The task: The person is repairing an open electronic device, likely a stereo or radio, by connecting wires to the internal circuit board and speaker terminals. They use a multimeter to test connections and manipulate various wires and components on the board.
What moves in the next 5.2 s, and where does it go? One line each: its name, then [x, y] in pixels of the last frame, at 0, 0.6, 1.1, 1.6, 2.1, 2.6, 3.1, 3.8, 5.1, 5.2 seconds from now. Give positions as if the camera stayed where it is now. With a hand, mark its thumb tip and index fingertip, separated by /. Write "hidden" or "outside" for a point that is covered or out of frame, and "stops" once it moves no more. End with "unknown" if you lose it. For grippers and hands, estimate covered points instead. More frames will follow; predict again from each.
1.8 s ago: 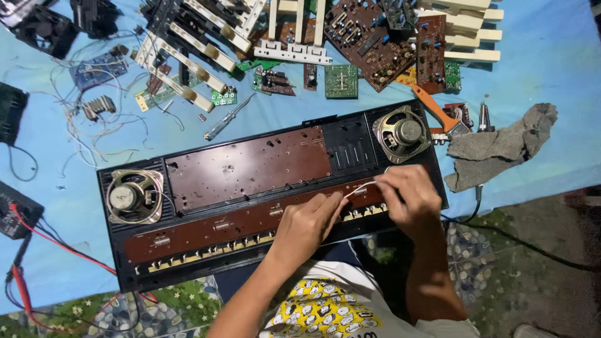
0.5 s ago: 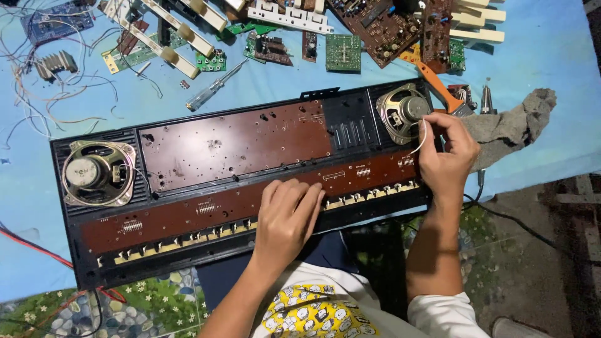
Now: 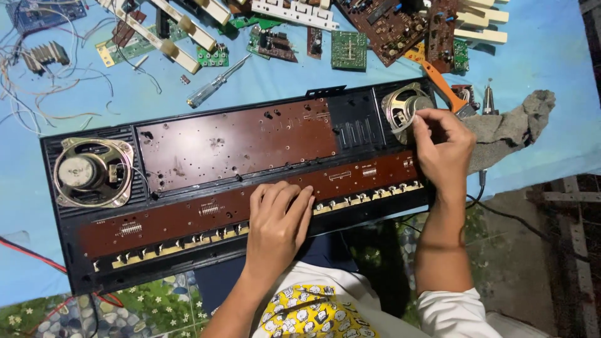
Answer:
short white wire: [411, 122] [397, 128] [397, 129] [408, 141] [409, 147] [407, 146] [410, 147] [391, 153] [393, 140] [398, 139]
right hand: [415, 119]/[416, 116] [411, 112]/[412, 112] [409, 114]/[411, 114] [413, 115]/[412, 116] [411, 125]/[415, 118] [412, 122]/[414, 116] [412, 125]/[415, 116] [396, 154]/[386, 145] [403, 143]/[395, 135] [410, 140]/[402, 133]

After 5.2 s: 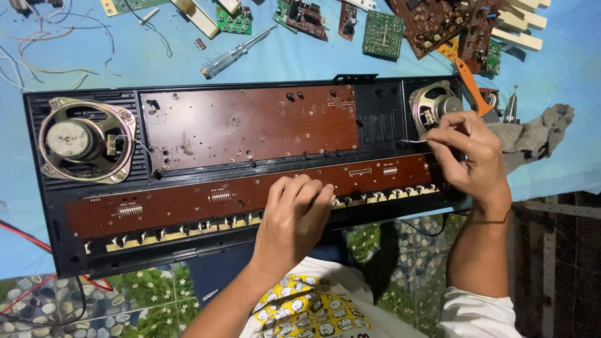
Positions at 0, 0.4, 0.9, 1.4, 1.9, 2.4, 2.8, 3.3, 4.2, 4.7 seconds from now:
left hand: [327, 201]/[330, 185] [328, 199]/[330, 185] [326, 197]/[329, 184] [328, 198]/[329, 183] [327, 198]/[329, 184] [344, 182]/[340, 162] [393, 143]/[395, 127] [403, 145]/[406, 141] [367, 142]/[376, 141] [291, 185]/[280, 158]
right hand: [434, 143]/[428, 135] [433, 141]/[435, 136] [430, 140]/[431, 135] [424, 139]/[426, 135] [426, 138]/[427, 133] [427, 135]/[429, 131] [426, 132]/[425, 137] [427, 132]/[422, 137] [419, 134]/[418, 135] [411, 141]/[413, 134]

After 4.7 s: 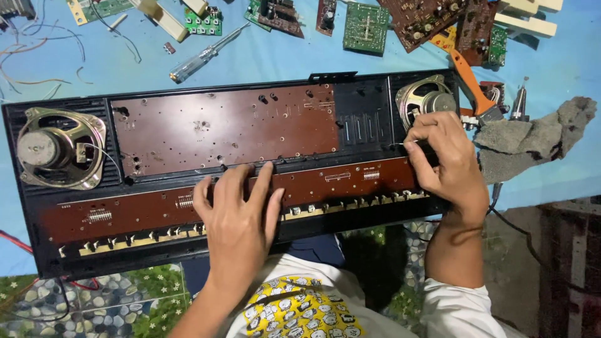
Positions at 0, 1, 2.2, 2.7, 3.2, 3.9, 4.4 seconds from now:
left hand: [279, 190]/[268, 163] [273, 189]/[265, 163] [397, 154]/[398, 132] [406, 146]/[403, 155] [387, 145]/[394, 145] [399, 147]/[397, 149] [292, 167]/[285, 148]

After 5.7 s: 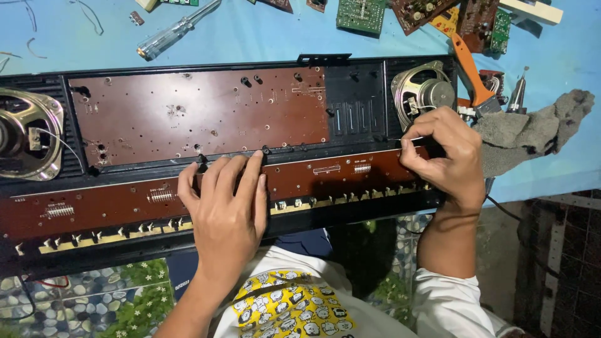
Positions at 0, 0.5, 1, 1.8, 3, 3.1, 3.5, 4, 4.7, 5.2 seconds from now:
short white wire: [411, 139] [409, 135] [405, 136] [404, 136] [400, 140] [400, 140] [404, 135] [413, 134] [413, 134] [414, 110]
left hand: [260, 177]/[256, 151] [377, 144]/[381, 128] [397, 137]/[396, 140] [390, 135]/[397, 138] [386, 138]/[395, 140] [388, 137]/[396, 139] [387, 155]/[387, 141] [260, 176]/[242, 151] [251, 182]/[236, 153] [251, 182]/[236, 153]

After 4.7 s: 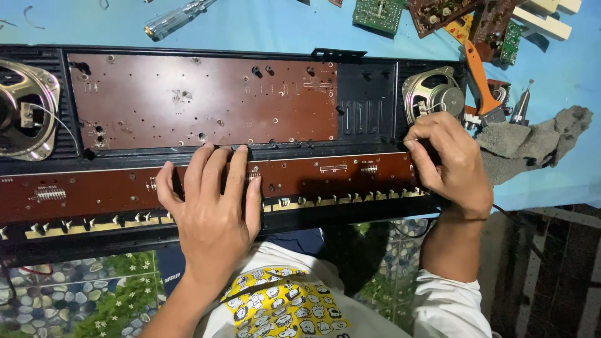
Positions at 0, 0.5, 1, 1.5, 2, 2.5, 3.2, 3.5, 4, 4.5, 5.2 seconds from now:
short white wire: [419, 138] [421, 115] [422, 115] [424, 116] [423, 119] [426, 120] [426, 121] [419, 128] [418, 131] [413, 133] [408, 134]
left hand: [254, 177]/[242, 147] [255, 177]/[242, 147] [256, 176]/[242, 147] [256, 176]/[244, 147] [256, 176]/[244, 147] [271, 177]/[259, 145] [410, 137]/[408, 136] [404, 141]/[404, 138] [403, 142]/[405, 138] [399, 132]/[399, 133] [383, 139]/[395, 136]
right hand: [410, 144]/[412, 139] [411, 143]/[411, 137] [409, 144]/[411, 138] [408, 145]/[409, 138] [408, 147]/[409, 138] [412, 144]/[411, 135] [426, 139]/[427, 134] [420, 138]/[423, 135] [417, 139]/[421, 137] [416, 138]/[419, 135] [412, 133]/[414, 139]

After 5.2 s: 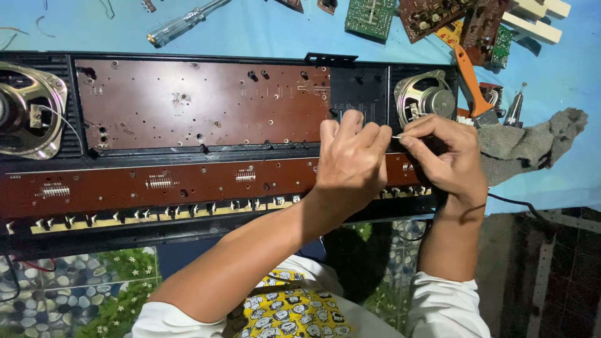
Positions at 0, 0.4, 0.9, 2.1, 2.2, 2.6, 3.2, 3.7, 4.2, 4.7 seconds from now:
short white wire: [399, 137] [399, 139] [396, 140] [400, 142] [399, 142] [419, 119] [423, 122] [404, 143] [405, 143] [411, 140]
left hand: [375, 141]/[387, 138] [378, 141]/[389, 139] [374, 136]/[380, 139] [273, 180]/[259, 151] stops
right hand: [404, 136]/[406, 142] [398, 139]/[400, 136] [402, 138]/[403, 140] [399, 145]/[399, 138] [398, 147]/[398, 140] [398, 148]/[399, 141] [396, 151]/[395, 143] [395, 152]/[391, 122] [405, 149]/[398, 141] [415, 147]/[419, 122]

